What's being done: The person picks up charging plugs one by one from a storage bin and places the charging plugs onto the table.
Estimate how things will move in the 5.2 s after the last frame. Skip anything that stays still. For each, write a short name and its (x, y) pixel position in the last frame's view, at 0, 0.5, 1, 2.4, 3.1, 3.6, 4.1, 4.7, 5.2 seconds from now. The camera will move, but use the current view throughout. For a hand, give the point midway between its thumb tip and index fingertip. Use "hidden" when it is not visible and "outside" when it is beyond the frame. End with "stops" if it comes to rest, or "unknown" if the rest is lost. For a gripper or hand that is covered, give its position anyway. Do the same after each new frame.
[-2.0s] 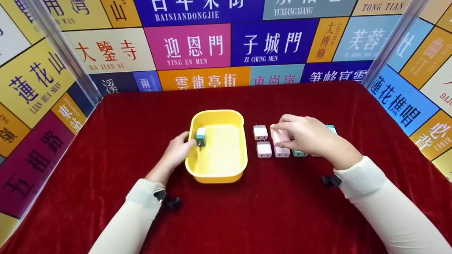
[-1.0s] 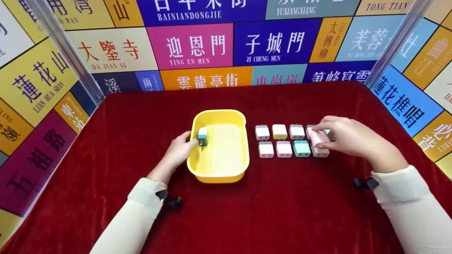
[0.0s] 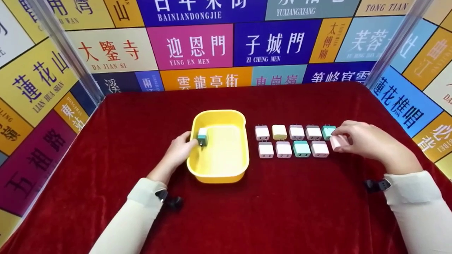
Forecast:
right hand: (336, 141) (336, 144) (335, 145) (334, 147) (334, 147) (335, 146) (341, 142) (334, 142) (324, 138)

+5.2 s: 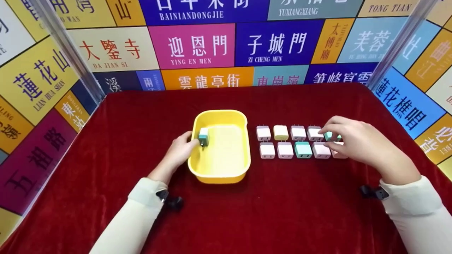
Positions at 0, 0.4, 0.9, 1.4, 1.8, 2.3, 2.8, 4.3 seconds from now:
teal charging plug: (203, 136) (203, 136) (203, 136) (203, 136) (203, 136) (203, 136) (206, 142) (212, 152)
right hand: (326, 139) (310, 134) (274, 134) (243, 134) (223, 140) (212, 140) (212, 139) (219, 149)

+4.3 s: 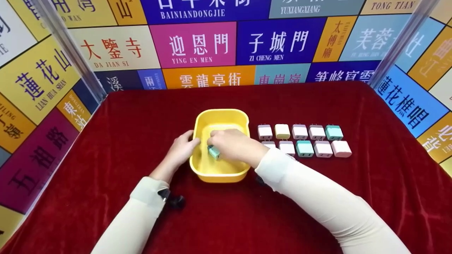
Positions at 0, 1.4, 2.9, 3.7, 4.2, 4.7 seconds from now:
teal charging plug: (214, 151) (231, 140) (272, 155) (271, 168) stops
right hand: (221, 148) (230, 138) (274, 151) (273, 166) stops

